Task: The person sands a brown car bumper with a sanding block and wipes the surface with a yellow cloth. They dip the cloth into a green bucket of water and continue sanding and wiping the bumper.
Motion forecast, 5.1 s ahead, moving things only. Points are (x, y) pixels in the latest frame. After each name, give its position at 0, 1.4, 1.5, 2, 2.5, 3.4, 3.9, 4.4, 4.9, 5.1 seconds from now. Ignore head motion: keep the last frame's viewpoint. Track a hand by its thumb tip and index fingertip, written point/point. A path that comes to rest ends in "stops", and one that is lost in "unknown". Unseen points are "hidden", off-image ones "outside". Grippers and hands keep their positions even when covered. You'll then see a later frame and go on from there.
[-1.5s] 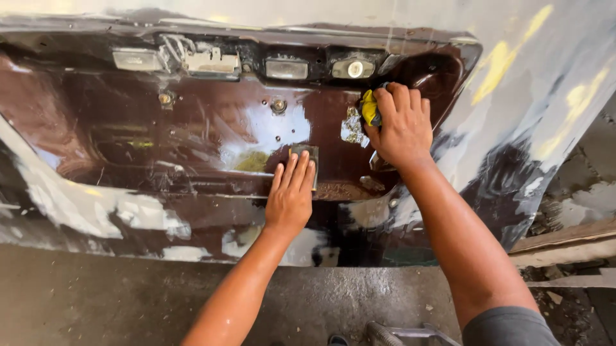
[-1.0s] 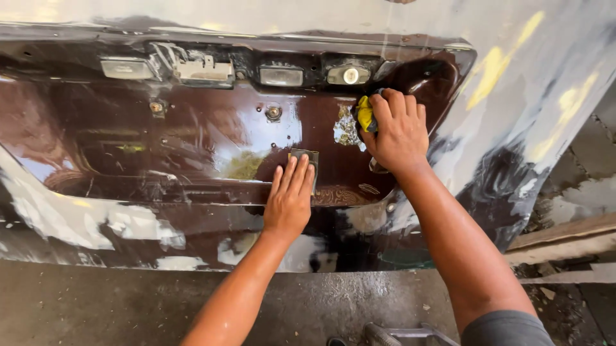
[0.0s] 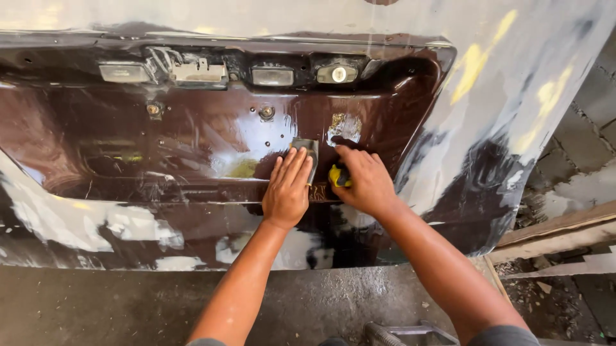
dark sanding block: (305, 156) (309, 144) (323, 133) (385, 160) (383, 160) (385, 125) (383, 145) (371, 162) (356, 164) (358, 175)
yellow cloth: (338, 177) (378, 126) (374, 135) (460, 93) (460, 94) (381, 157) (348, 181) (356, 120) stops
left hand: (305, 182)/(311, 158) (315, 170)/(316, 143) (330, 158)/(330, 131) (379, 184)/(392, 160) (371, 182)/(386, 163) (366, 152)/(361, 135) (345, 173)/(349, 159) (351, 124)/(351, 97) (356, 131)/(355, 100) (356, 130)/(355, 99)
right hand: (333, 179)/(341, 146) (379, 138)/(383, 102) (373, 142)/(374, 111) (451, 84)/(465, 71) (451, 87)/(467, 73) (389, 137)/(395, 137) (378, 158)/(390, 140) (373, 168)/(388, 161) (357, 162)/(365, 150) (359, 173)/(366, 170)

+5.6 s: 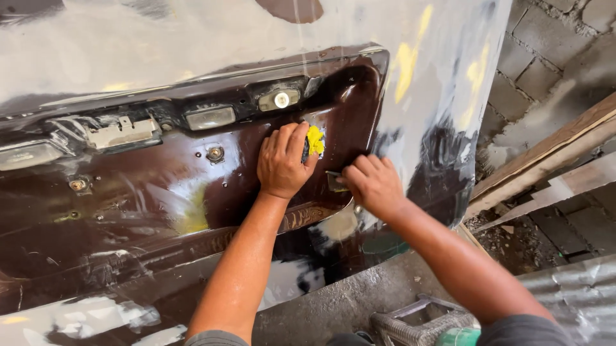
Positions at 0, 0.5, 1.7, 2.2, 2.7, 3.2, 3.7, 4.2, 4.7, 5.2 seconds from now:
dark sanding block: (339, 181) (347, 176) (350, 151) (324, 184) (324, 198) (328, 199) (341, 184) (342, 169) (346, 140) (334, 117)
left hand: (315, 150)/(306, 122) (316, 151)/(306, 123) (312, 150)/(300, 123) (307, 147)/(293, 122) (306, 147)/(294, 122) (305, 146)/(293, 120) (309, 148)/(295, 122) (310, 149)/(297, 124) (309, 151)/(297, 125) (306, 149)/(293, 121)
right hand: (351, 178)/(351, 173) (345, 169)/(358, 167) (354, 142)/(367, 146) (344, 174)/(344, 172) (334, 192)/(340, 190) (346, 199)/(346, 197) (343, 186)/(358, 186) (348, 169)/(358, 167) (351, 139)/(357, 136) (336, 131)/(343, 126)

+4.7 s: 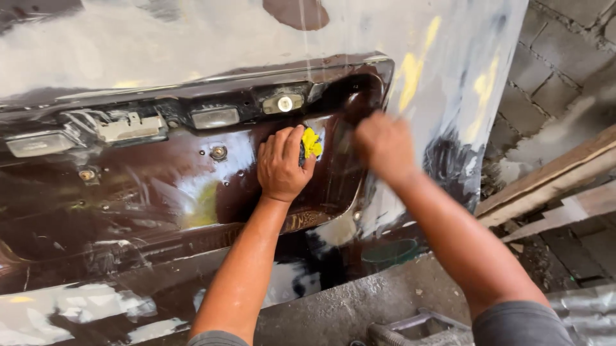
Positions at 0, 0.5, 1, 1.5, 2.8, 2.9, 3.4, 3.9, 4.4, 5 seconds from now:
dark sanding block: (350, 142) (339, 119) (347, 116) (337, 156) (342, 114) (329, 170) (320, 190) (318, 187) (332, 196) (357, 137)
left hand: (313, 151)/(302, 125) (310, 149)/(298, 121) (313, 153)/(301, 127) (315, 148)/(302, 127) (307, 148)/(294, 127) (304, 147)/(292, 126) (307, 151)/(295, 130) (306, 158)/(297, 134) stops
right hand: (356, 141)/(362, 139) (341, 133)/(348, 129) (351, 118)/(362, 119) (351, 159)/(349, 155) (353, 116)/(358, 117) (339, 172)/(341, 168) (334, 190)/(333, 186) (326, 189)/(333, 187) (348, 187)/(351, 184) (363, 131)/(372, 131)

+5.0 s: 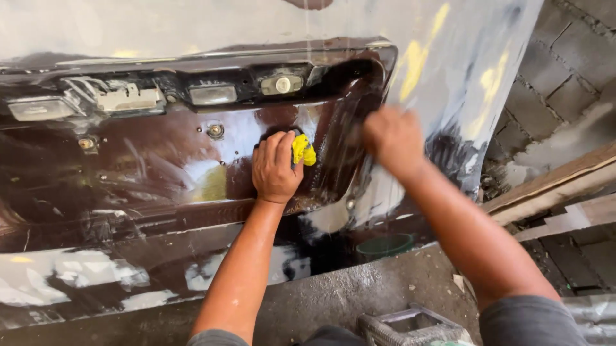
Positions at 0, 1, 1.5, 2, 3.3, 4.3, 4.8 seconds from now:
dark sanding block: (356, 136) (357, 93) (341, 121) (327, 167) (376, 82) (330, 135) (386, 102)
yellow cloth: (302, 150) (306, 149) (303, 153) (303, 155) (302, 158) (300, 160) (330, 174)
left hand: (303, 156)/(294, 132) (302, 157)/(294, 132) (303, 159)/(295, 134) (299, 158)/(291, 132) (302, 155)/(289, 136) (301, 152)/(289, 134) (344, 176)/(322, 141)
right hand: (364, 131)/(372, 132) (358, 109)/(365, 108) (356, 132)/(355, 125) (336, 164)/(335, 158) (380, 84)/(392, 88) (341, 140)/(341, 132) (382, 96)/(399, 100)

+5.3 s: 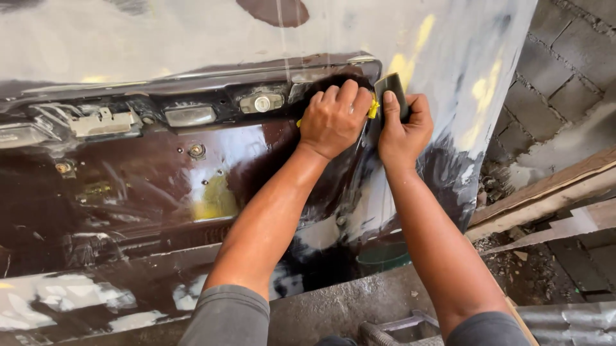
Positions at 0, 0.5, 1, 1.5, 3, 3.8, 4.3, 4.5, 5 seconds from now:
dark sanding block: (392, 97) (389, 97) (398, 95) (341, 122) (310, 200) (320, 172) (289, 202) (315, 148) (316, 114)
yellow cloth: (370, 108) (325, 215) (377, 112) (295, 209) (277, 188) (277, 190) (269, 184) stops
left hand: (363, 100)/(358, 102) (319, 213)/(316, 212) (373, 105)/(374, 95) (289, 214)/(287, 208) (277, 198)/(268, 181) (276, 198)/(267, 181) (274, 190)/(262, 177) stops
right hand: (393, 93)/(397, 107) (392, 89)/(395, 106) (404, 89)/(402, 104) (344, 117)/(356, 118) (315, 207)/(323, 207) (334, 180)/(337, 182) (311, 197)/(307, 191) (327, 148)/(326, 143) (316, 119)/(328, 120)

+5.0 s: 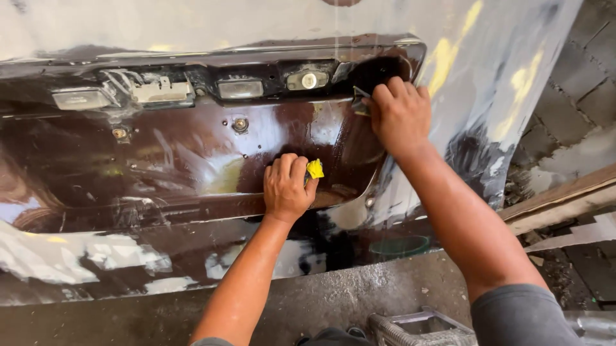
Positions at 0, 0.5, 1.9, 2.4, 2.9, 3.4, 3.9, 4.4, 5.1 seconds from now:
dark sanding block: (364, 102) (356, 114) (381, 124) (366, 143) (352, 172) (349, 188) (358, 189) (363, 175) (394, 107)
yellow cloth: (314, 169) (311, 168) (330, 180) (333, 176) (332, 173) (332, 177) stops
left hand: (315, 176)/(304, 160) (315, 177)/(305, 161) (328, 188)/(325, 170) stops
right hand: (363, 107)/(375, 108) (368, 124)/(369, 121) (388, 128)/(394, 134) (376, 150)/(381, 155) (364, 175)/(368, 180) (361, 186)/(367, 190) (368, 183)/(374, 187) (366, 175)/(380, 180) (395, 107)/(408, 113)

